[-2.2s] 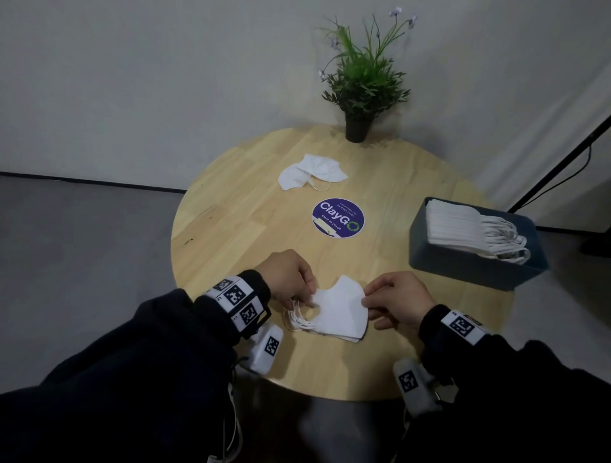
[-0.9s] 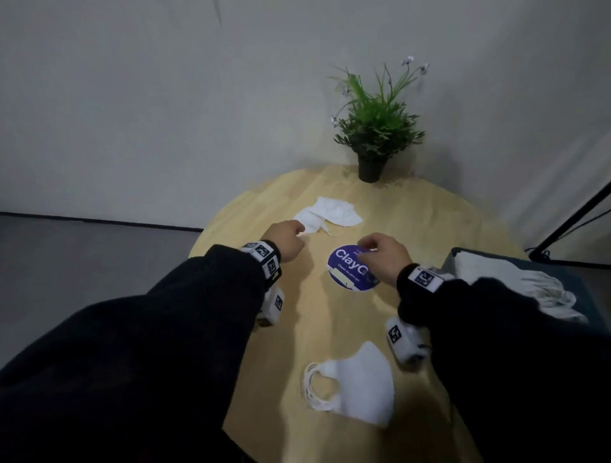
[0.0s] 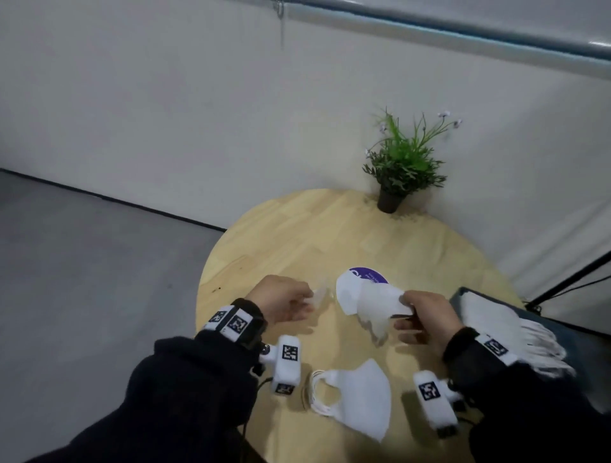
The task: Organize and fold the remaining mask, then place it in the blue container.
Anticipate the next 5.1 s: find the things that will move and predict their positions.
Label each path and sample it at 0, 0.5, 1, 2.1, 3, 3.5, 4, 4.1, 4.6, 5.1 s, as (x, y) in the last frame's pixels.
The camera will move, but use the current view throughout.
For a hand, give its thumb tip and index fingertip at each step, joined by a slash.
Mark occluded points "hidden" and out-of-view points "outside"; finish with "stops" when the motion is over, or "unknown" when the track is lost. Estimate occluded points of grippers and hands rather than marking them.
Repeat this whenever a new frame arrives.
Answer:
white folded face mask: (319, 297) (329, 317) (354, 308) (389, 350) (373, 347) (370, 378) (367, 402) stops
white folded face mask: (379, 303) (379, 347) (401, 344) (392, 355) hidden hidden hidden hidden hidden hidden
white folded face mask: (348, 291) (348, 291) (348, 291) (348, 291) (348, 291) (348, 291) (348, 291) (348, 291) (348, 291) (362, 297)
left hand: (311, 298)/(307, 298) (331, 305)/(320, 251) (333, 290)/(339, 292) (373, 325)/(379, 308) (359, 310)/(363, 306) (330, 357)/(333, 345) (327, 381)/(334, 374) (324, 379)/(333, 374) (340, 378)/(340, 371) (342, 324)/(358, 294)
right hand: (400, 304)/(396, 304) (394, 338)/(383, 325) (402, 323)/(407, 329) (389, 327)/(388, 314) (387, 335)/(387, 333) (391, 367)/(397, 367) (389, 395)/(394, 388) (388, 397)/(394, 390) (383, 382)/(394, 376) (386, 367)/(387, 369)

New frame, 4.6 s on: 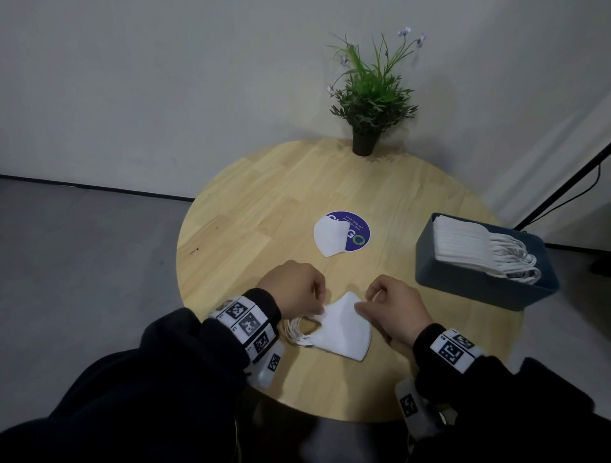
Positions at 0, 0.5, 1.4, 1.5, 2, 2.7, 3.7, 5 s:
stack of white folded masks: (342, 327) (342, 327) (342, 327) (342, 327) (342, 327) (342, 327) (348, 328) (351, 290)
white folded face mask: (331, 236) (339, 234) (357, 260) (359, 254) (369, 272) (352, 333) hidden hidden
left hand: (318, 310)/(317, 303) (319, 263)/(333, 234) (341, 266)/(341, 248) (335, 261)/(334, 255) (334, 275)/(332, 266) (300, 314)/(295, 306) (333, 342)/(328, 296) (328, 306)/(321, 284)
right hand: (361, 308)/(370, 302) (362, 295)/(363, 297) (361, 255)/(361, 252) (366, 253)/(364, 247) (372, 262)/(369, 263) (370, 320)/(374, 320) (346, 328)/(362, 296) (361, 287)/(362, 287)

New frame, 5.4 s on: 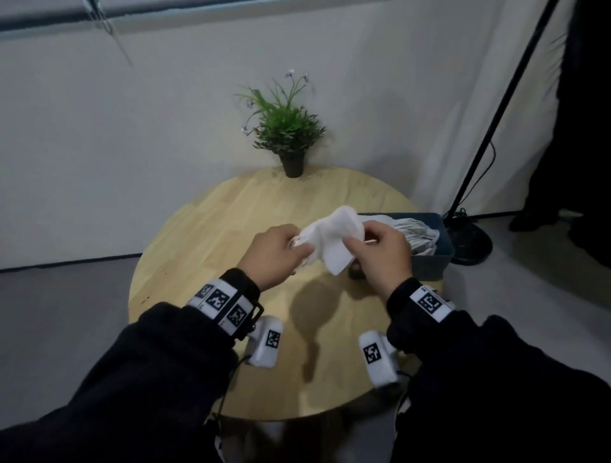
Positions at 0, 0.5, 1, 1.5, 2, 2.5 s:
stack of white folded masks: (333, 236) (451, 217) (445, 239) (389, 229) (315, 220) (315, 223)
blue container of masks: (412, 244) (412, 244) (412, 244) (351, 238) (282, 232) (283, 235)
left hand: (309, 248)/(299, 256) (444, 232)/(440, 234) (431, 238)/(436, 242) (316, 229)/(317, 229) (244, 236)/(251, 229) (242, 236)/(240, 231)
right hand: (343, 240)/(346, 241) (448, 227)/(458, 216) (447, 249)/(450, 237) (392, 234)/(388, 241) (315, 232)/(305, 227) (318, 263)/(316, 246)

